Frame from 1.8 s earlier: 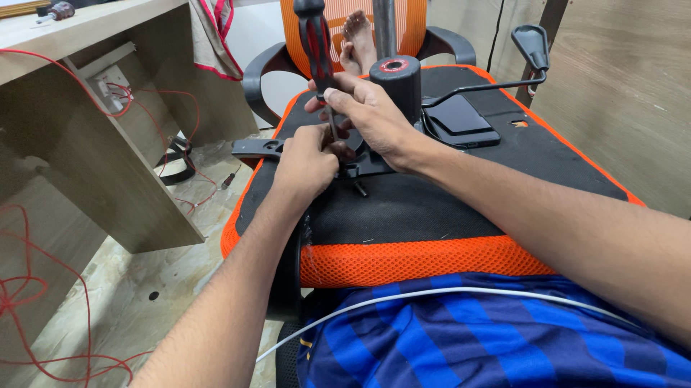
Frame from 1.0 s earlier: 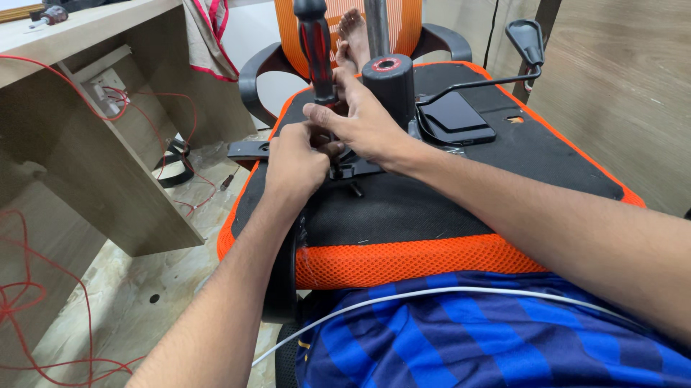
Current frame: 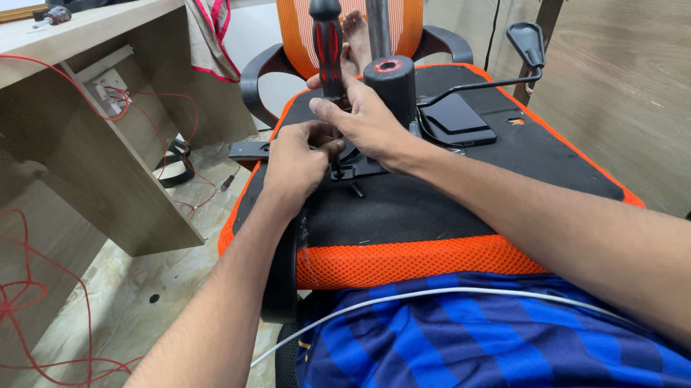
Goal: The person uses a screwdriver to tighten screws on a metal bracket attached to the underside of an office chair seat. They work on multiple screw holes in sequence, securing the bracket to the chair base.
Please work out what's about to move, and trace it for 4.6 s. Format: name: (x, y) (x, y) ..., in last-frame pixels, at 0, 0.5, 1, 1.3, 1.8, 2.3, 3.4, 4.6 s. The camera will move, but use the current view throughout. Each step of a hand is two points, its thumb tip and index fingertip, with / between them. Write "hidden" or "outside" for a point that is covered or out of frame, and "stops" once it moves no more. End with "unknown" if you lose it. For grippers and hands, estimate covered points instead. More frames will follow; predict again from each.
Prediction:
red and black screwdriver: (331, 78) (313, 77) (299, 80) (302, 79) (305, 65) (304, 48) (321, 49) (327, 56)
left hand: (338, 146)/(334, 138) (337, 143)/(335, 139) (333, 145)/(336, 140) (311, 124)/(312, 107) (319, 11)/(317, 24) (316, 19)/(298, 21) (340, 28)/(330, 38) (343, 63)/(339, 78)
right hand: (313, 104)/(311, 87) (312, 107)/(306, 92) (308, 105)/(301, 93) (305, 101)/(300, 87) (314, 105)/(312, 91) (312, 102)/(309, 93) (326, 129)/(328, 134) (325, 142)/(319, 150)

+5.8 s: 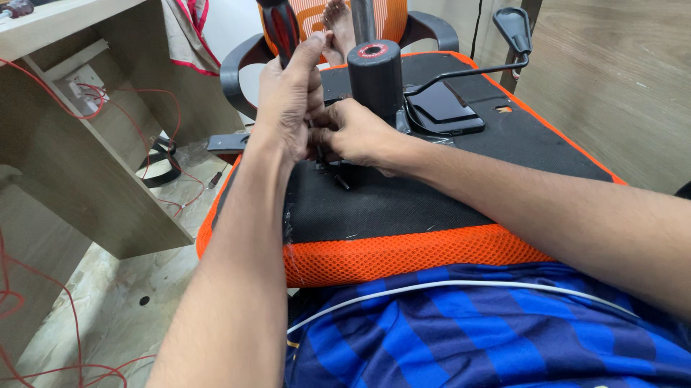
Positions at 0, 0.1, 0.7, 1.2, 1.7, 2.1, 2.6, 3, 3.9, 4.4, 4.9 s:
red and black screwdriver: (292, 59) (301, 60) (382, 67) (453, 31) (462, 18) (456, 20) (459, 24) (454, 27) (452, 25) (449, 31) (440, 33)
left hand: (319, 36)/(308, 68) (321, 35)/(322, 65) (357, 31)/(363, 29) (426, 97)/(434, 94) (426, 121)/(433, 114) (424, 122)/(435, 117) (426, 123)/(435, 119) (434, 120)/(441, 110) (448, 117)/(450, 109) stops
right hand: (308, 135)/(301, 143) (310, 131)/(302, 135) (379, 103)/(362, 59) (460, 3)/(442, 8) outside/(448, 13) outside/(443, 19) outside/(436, 8) outside/(440, 23) outside/(433, 5) outside/(439, 28) (428, 39)/(437, 14)

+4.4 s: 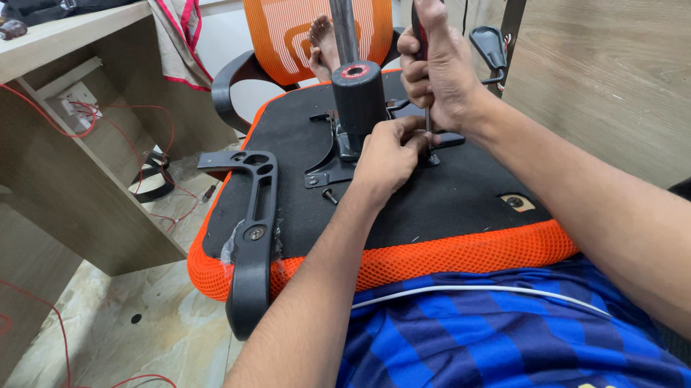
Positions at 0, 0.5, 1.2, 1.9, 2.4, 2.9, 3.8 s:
left hand: (430, 136)/(434, 131) (428, 133)/(429, 130) (431, 136)/(424, 133) (433, 146)/(429, 140) (436, 148)/(427, 146) (430, 144)/(425, 135) (433, 137)/(429, 129)
right hand: (433, 5)/(416, 53) (406, 63)/(414, 40) (418, 65)/(422, 50) (424, 59)/(425, 50) (415, 65)/(419, 51) (426, 58)/(426, 42) (427, 60)/(412, 60)

